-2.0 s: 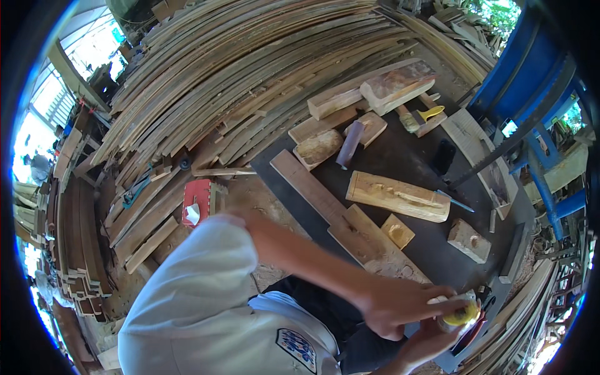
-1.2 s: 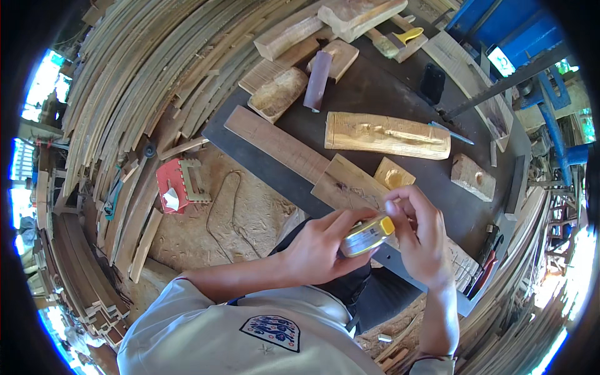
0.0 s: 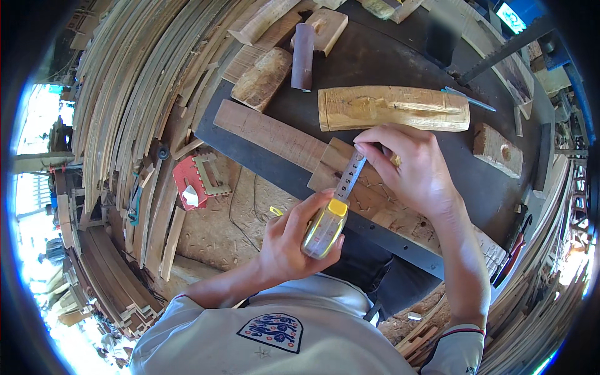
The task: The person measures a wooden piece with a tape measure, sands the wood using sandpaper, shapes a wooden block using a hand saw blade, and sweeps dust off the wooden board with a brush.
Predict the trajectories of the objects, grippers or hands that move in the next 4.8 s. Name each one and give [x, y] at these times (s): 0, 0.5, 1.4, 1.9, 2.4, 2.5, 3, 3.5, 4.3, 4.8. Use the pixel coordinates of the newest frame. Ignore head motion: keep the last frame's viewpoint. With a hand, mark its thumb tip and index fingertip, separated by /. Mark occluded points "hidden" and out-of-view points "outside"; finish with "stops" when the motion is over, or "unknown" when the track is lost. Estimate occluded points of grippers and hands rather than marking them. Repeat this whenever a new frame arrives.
yellow tape measure: [324, 230] [326, 237] [339, 244] [338, 241] [261, 165] [254, 134] [263, 50] outside outside outside
purple-brown sandpaper: [303, 57] [303, 57] [303, 57] [303, 57] [303, 57] [303, 57] [303, 57] [303, 57] [303, 57] [293, 42]
left hand: [337, 240]/[324, 193] [337, 243]/[324, 205] [352, 251]/[341, 209] [348, 252]/[337, 208] [283, 176]/[253, 132] [272, 145]/[253, 108] [259, 62]/[273, 21] outside outside [281, 52]/[283, 10]
right hand: [361, 152]/[365, 142] [357, 158]/[361, 145] [365, 162]/[369, 147] [366, 163]/[370, 147] [469, 229]/[463, 209] outside/[474, 359] unknown

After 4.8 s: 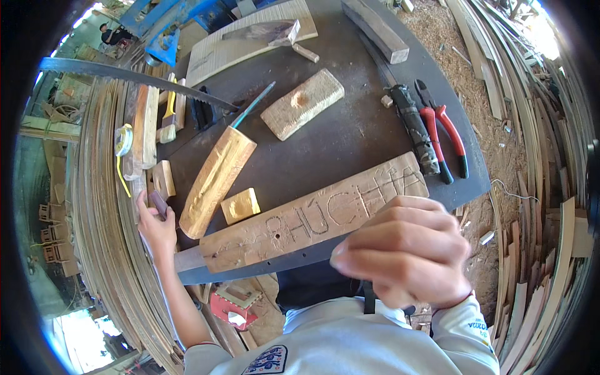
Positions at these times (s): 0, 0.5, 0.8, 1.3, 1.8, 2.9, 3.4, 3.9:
purple-brown sandpaper: [158, 204] [231, 198] [339, 215] [350, 193] [355, 199] [343, 190] [346, 201] [342, 199]
left hand: [166, 207]/[143, 189] [237, 226]/[203, 181] [325, 244]/[326, 183] [330, 208]/[357, 169] [344, 207]/[337, 169] [315, 162]/[341, 174] [343, 190]/[345, 190] [340, 189]/[328, 170]
right hand: [362, 262]/[345, 254] [294, 260]/[300, 194] [317, 237]/[330, 213] [362, 214]/[362, 204] [379, 206]/[377, 199] [384, 216]/[367, 212] [379, 228]/[364, 222] [374, 231]/[355, 227]

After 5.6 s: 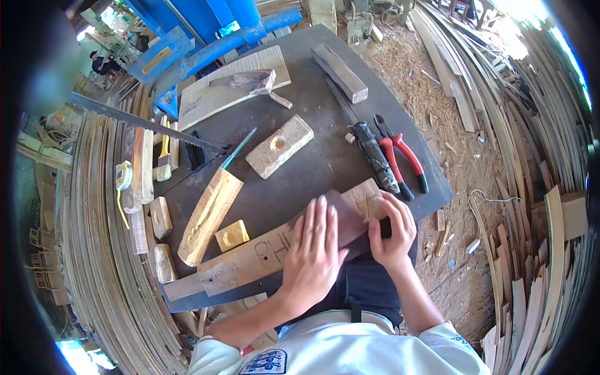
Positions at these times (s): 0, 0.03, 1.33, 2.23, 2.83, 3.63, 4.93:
purple-brown sandpaper: [333, 220] [329, 222] [333, 223] [295, 247] [323, 228] [355, 207] [289, 246]
left hand: [342, 252]/[331, 207] [339, 253]/[329, 210] [351, 263]/[339, 219] [316, 287]/[302, 241] [337, 276]/[327, 228] [361, 254]/[357, 208] [325, 276]/[299, 238]

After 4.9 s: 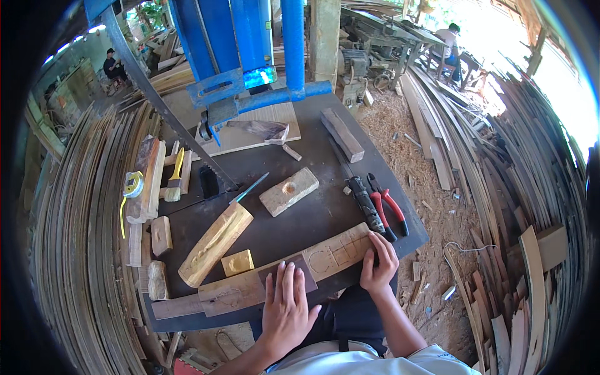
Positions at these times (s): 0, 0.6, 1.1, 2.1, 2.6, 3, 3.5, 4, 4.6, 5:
purple-brown sandpaper: [288, 277] [288, 281] [266, 290] [258, 294] [327, 255] [327, 253] [346, 251] [340, 258] [359, 244] [355, 249]
left hand: [318, 306]/[299, 270] [317, 311]/[301, 270] [296, 318]/[274, 280] [295, 321]/[270, 284] [349, 287]/[335, 253] [330, 287]/[330, 262] [330, 287]/[315, 248] [322, 288]/[312, 248] [321, 293]/[315, 254] [325, 290]/[314, 257]
right hand: [370, 251]/[372, 233] [363, 256]/[364, 237] [294, 276]/[296, 249] [303, 261]/[308, 249] [332, 264]/[326, 245] [322, 277]/[321, 248] [331, 259]/[328, 238] [330, 266]/[326, 242] [342, 259]/[340, 238] [334, 261]/[333, 245]

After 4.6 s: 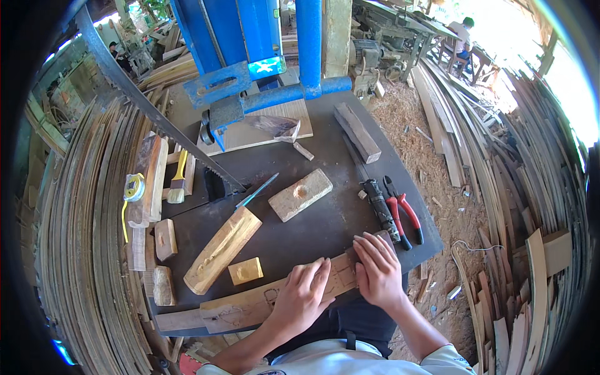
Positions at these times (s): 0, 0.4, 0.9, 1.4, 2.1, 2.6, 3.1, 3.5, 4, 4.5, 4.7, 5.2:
purple-brown sandpaper: [372, 252] [368, 258] [356, 257] [350, 254] [361, 241] [366, 239] [365, 239] stops
long wooden board with carved letters: [291, 292] [286, 296] [286, 285] [285, 278] [284, 273] stops
left hand: [331, 300]/[327, 262] [336, 298]/[326, 264] [327, 285]/[318, 266] [316, 278]/[306, 263] [318, 275]/[304, 259] stops
right hand: [355, 267]/[353, 246] [347, 270]/[345, 253] [334, 258]/[335, 250] [327, 256]/[329, 249] [331, 242]/[336, 242] [334, 241]/[339, 242] [334, 243]/[338, 244] [328, 245]/[334, 246] [330, 245]/[335, 245] [331, 245]/[335, 245] [322, 248]/[328, 248] [322, 246]/[328, 248]

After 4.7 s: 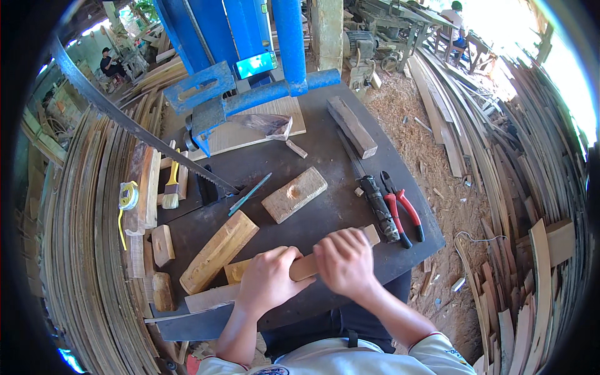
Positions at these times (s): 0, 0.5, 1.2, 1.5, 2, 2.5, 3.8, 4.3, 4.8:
purple-brown sandpaper: [360, 239] [358, 238] [355, 237] [336, 246] hidden hidden [338, 244] [335, 247] [332, 247]
right hand: [319, 249]/[325, 249] [319, 247]/[324, 248] [320, 244]/[326, 243] [306, 254]/[313, 252] [313, 250]/[318, 249] [317, 250]/[321, 249] [312, 250]/[317, 249] [306, 255]/[314, 255] [305, 254]/[314, 254]

